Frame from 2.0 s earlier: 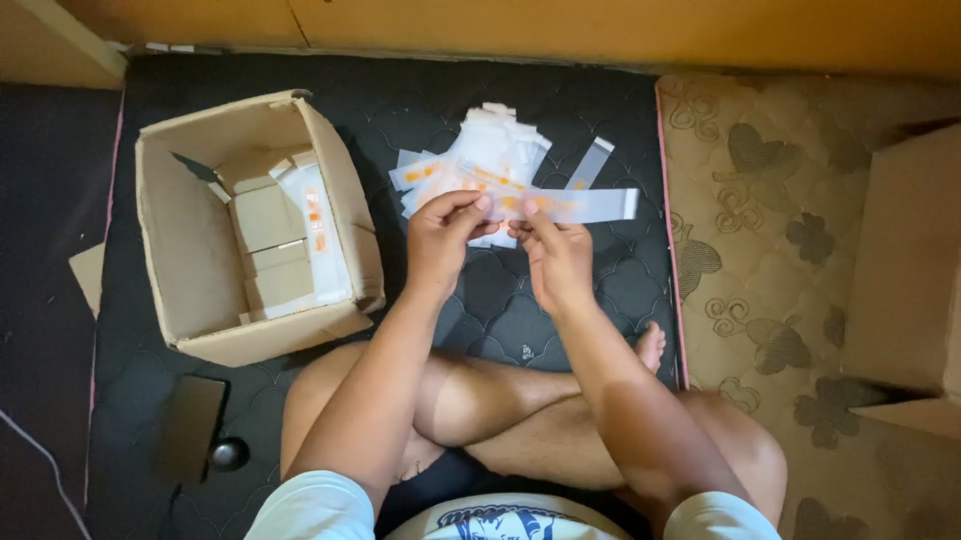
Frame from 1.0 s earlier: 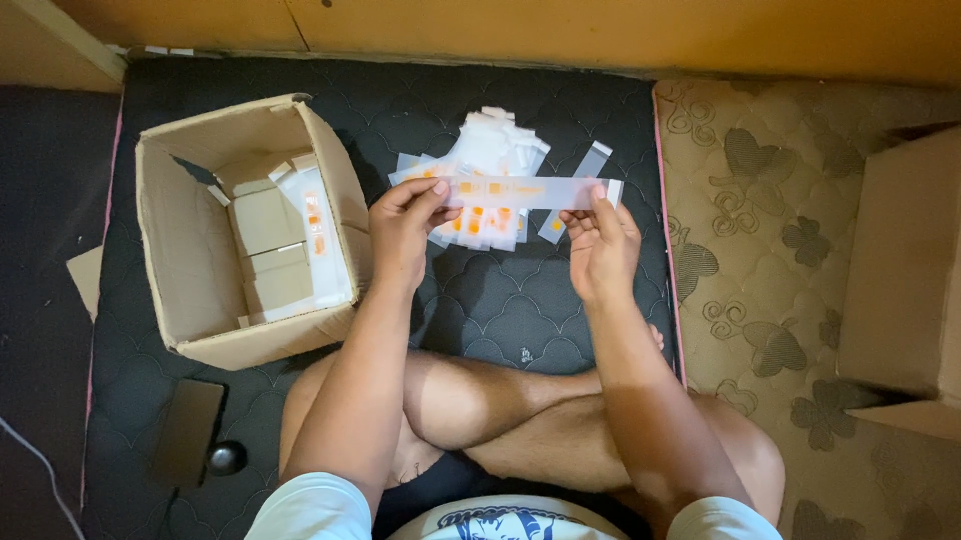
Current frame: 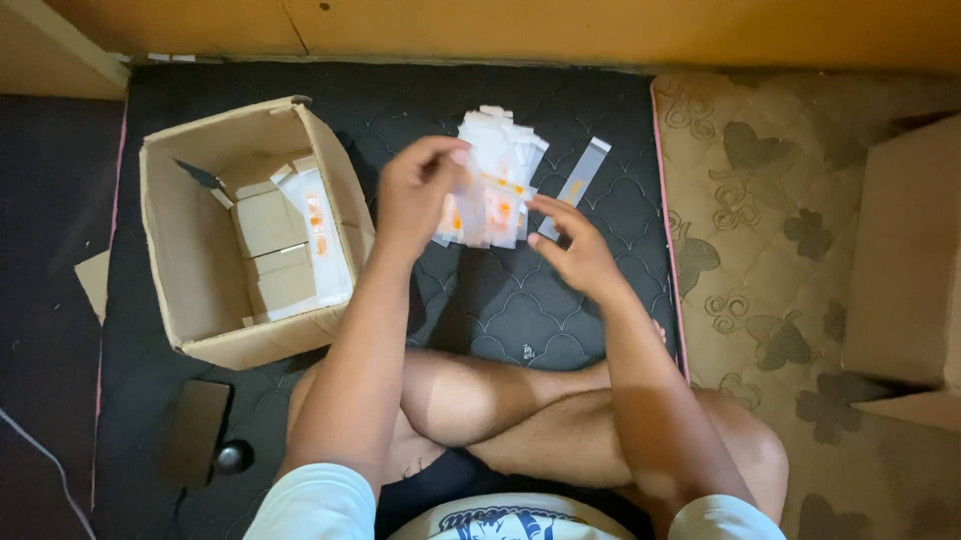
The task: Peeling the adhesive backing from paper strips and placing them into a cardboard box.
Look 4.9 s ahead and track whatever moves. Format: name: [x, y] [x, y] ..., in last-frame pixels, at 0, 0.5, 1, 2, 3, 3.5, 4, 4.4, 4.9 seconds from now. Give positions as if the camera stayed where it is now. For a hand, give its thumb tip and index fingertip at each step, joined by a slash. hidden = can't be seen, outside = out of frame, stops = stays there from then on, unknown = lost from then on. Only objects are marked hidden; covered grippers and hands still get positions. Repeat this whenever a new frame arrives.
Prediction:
translucent strip with orange print: [483, 198] [511, 224] [492, 205] [493, 206] [491, 206] [491, 202] [514, 243] [542, 239] [537, 230]
left hand: [458, 156]/[465, 144] [514, 155]/[516, 150] [501, 110]/[499, 115] [503, 111]/[501, 115] [504, 112]/[502, 118] [497, 108]/[496, 107] [522, 288]/[519, 286] [546, 335]/[547, 323] [524, 323]/[538, 312]
right hand: [531, 241]/[528, 204] [514, 219]/[518, 215] [493, 272]/[497, 271] [493, 273]/[497, 274] [491, 274]/[497, 275] [489, 265]/[495, 259] [543, 216]/[529, 201] [569, 200]/[557, 162] [571, 198]/[554, 157]

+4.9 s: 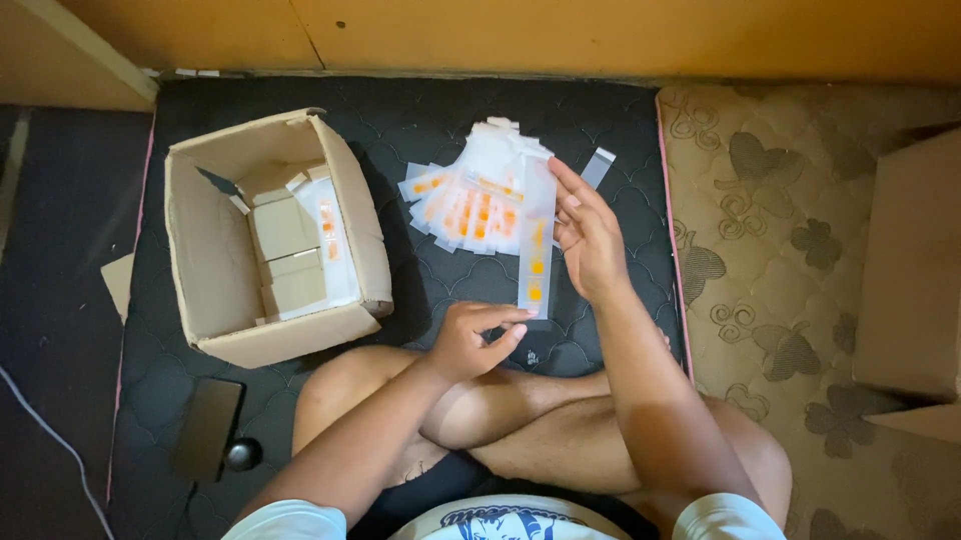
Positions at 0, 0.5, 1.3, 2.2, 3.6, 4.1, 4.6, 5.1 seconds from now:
translucent strip with orange print: [536, 235] [535, 237] [532, 229] [505, 195] [504, 195] hidden hidden hidden
translucent strip with orange print: hidden hidden hidden hidden hidden hidden [319, 235] [294, 163]
left hand: [523, 326]/[536, 314] [522, 328]/[535, 317] [524, 314]/[531, 306] [476, 244]/[484, 232] [461, 225]/[468, 225] [308, 216]/[296, 213] [306, 225]/[301, 225] [281, 177]/[285, 162]
right hand: [569, 204]/[554, 165] [567, 207]/[552, 167] [552, 197]/[550, 156] [512, 208]/[510, 183] [521, 225]/[521, 206] [523, 309]/[515, 289] [528, 295]/[520, 280] [520, 294]/[514, 281]

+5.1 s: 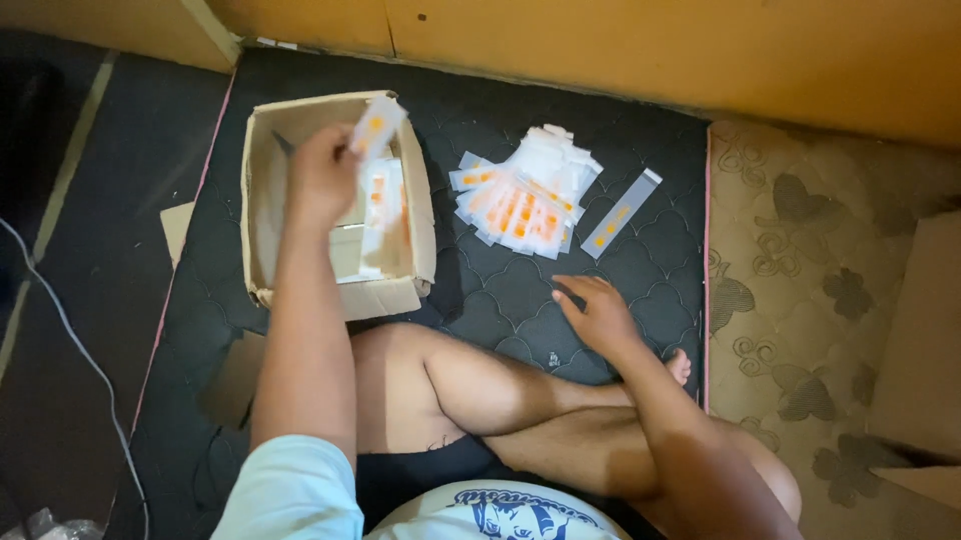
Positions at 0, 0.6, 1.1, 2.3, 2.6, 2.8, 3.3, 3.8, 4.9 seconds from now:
translucent strip with orange print: [369, 138] [566, 225] [569, 188] [588, 213] [587, 231] [569, 232] [546, 212] [546, 217] [596, 183]
left hand: [356, 149]/[361, 136] [529, 220]/[532, 205] [505, 173]/[497, 155] [506, 191]/[505, 149] [581, 212]/[585, 203] [573, 202]/[574, 201] [539, 163]/[539, 164] [542, 162]/[543, 162] [547, 186]/[541, 181]
right hand: [557, 294]/[552, 281] [605, 230]/[594, 232] [621, 208]/[614, 208] [656, 200]/[647, 196] [604, 209]/[603, 203] [592, 211]/[589, 204] [533, 266]/[536, 249] [526, 276]/[527, 255] [613, 211]/[621, 208]

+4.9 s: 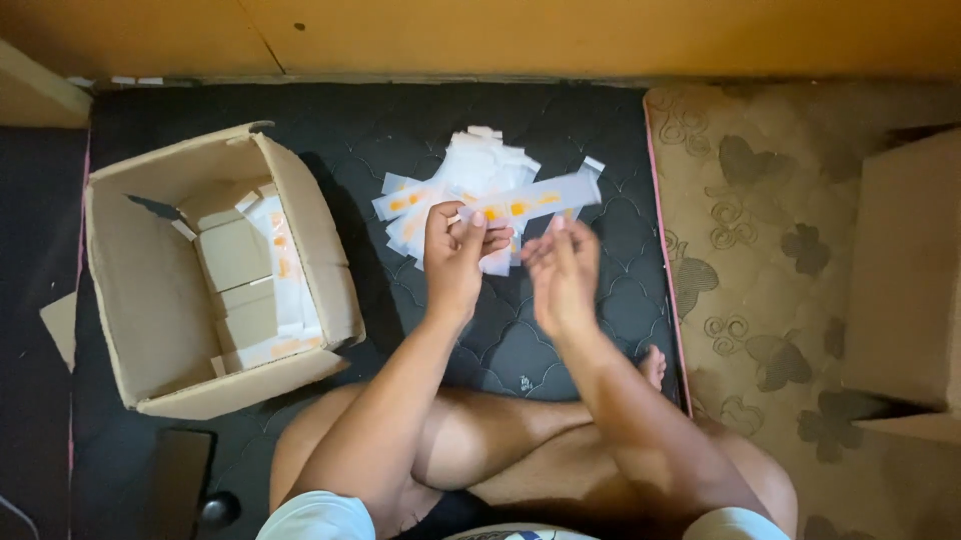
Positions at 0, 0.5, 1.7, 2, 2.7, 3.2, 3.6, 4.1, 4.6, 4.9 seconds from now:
translucent strip with orange print: [529, 201] [562, 226] [530, 200] [527, 197] [512, 201] [515, 200] [516, 202] [531, 195] [578, 230] [528, 205]
left hand: [475, 214]/[468, 208] [502, 226]/[500, 219] [444, 197]/[447, 190] [432, 193]/[435, 187] [431, 199]/[427, 182] [424, 199]/[422, 192] [426, 198]/[424, 192] [438, 202]/[433, 196] [485, 221]/[483, 215] [430, 200]/[425, 197]
right hand: [555, 225]/[563, 217] [535, 228]/[534, 205] [597, 203]/[583, 216] [592, 198]/[590, 202] [575, 210]/[587, 184] [580, 203]/[594, 188] [581, 200]/[593, 189] [613, 191]/[614, 179] [531, 223]/[528, 219] [578, 206]/[562, 207]

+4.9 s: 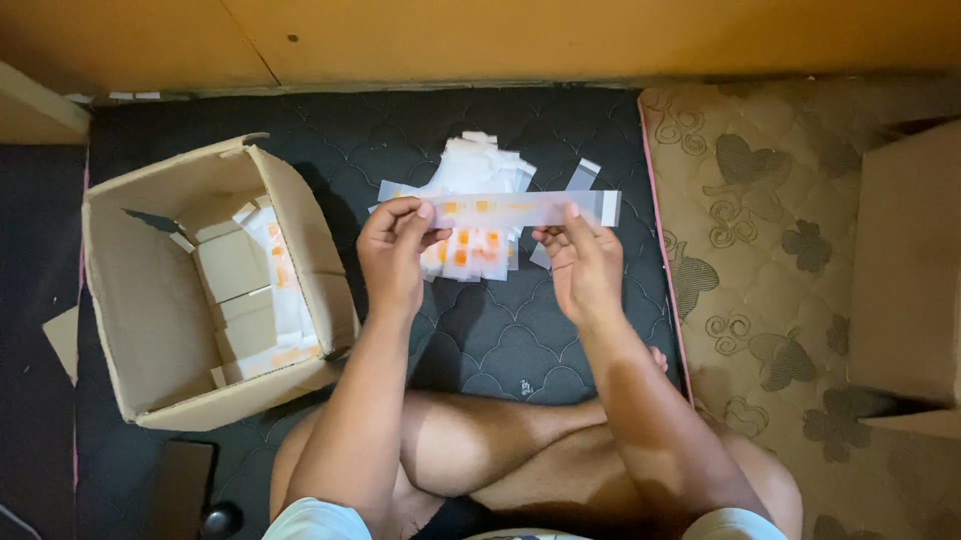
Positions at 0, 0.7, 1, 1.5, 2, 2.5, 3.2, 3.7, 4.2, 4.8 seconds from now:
translucent strip with orange print: [521, 210] [545, 233] [505, 279] [486, 269] [486, 268] [489, 258] [542, 227] [503, 209] [495, 207] [503, 204]
left hand: [422, 207]/[418, 205] [468, 226]/[470, 212] [498, 232]/[501, 232] [475, 211]/[474, 211] [473, 213]/[471, 212] [456, 219]/[444, 192] [477, 220]/[477, 212] [434, 203]/[434, 194] [425, 202]/[425, 186] [414, 198]/[420, 197]
right hand: [572, 210]/[555, 211] [554, 217]/[548, 214] [503, 246]/[499, 247] [479, 338]/[474, 320] [477, 335]/[473, 320] [525, 307]/[513, 300] [530, 228]/[529, 224] [578, 212]/[565, 208] [574, 211]/[576, 198] [608, 203]/[585, 198]

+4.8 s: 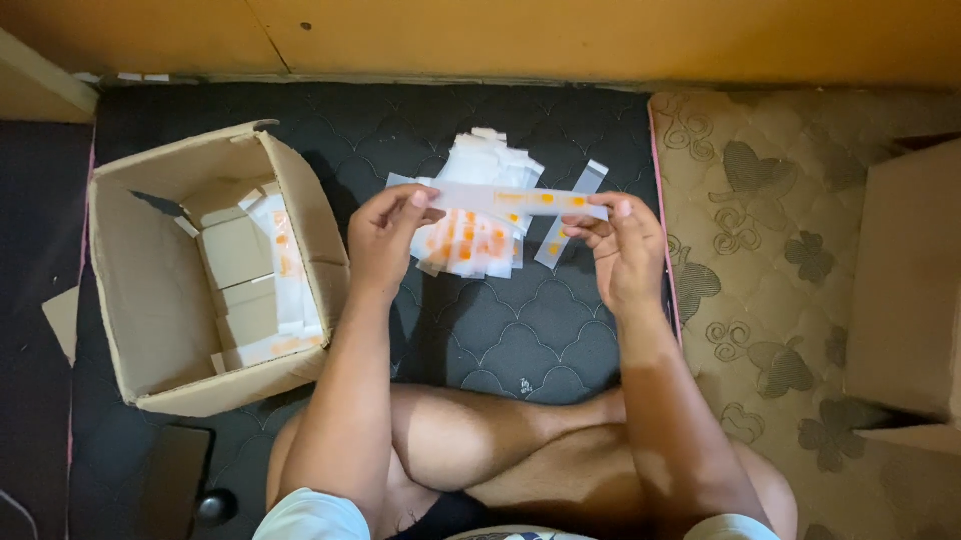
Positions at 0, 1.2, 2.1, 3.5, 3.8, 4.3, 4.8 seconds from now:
translucent strip with orange print: [514, 201] [505, 201] [490, 256] [491, 231] [468, 217] [455, 215] [472, 205]
translucent strip with thin orange line: [492, 213] [492, 213] [492, 213] [492, 213] [492, 213] [492, 190] [513, 159]
left hand: [426, 191]/[431, 190] [426, 194]/[423, 189] [473, 221]/[469, 204] [472, 210]/[484, 186] [449, 210]/[462, 184] [436, 198]/[442, 168] [462, 191]/[454, 155]
right hand: [619, 204]/[595, 198] [593, 203]/[594, 198] [510, 306]/[508, 251] [485, 321]/[483, 306] [517, 256]/[518, 243] [513, 215]/[509, 195] [540, 186]/[536, 169]

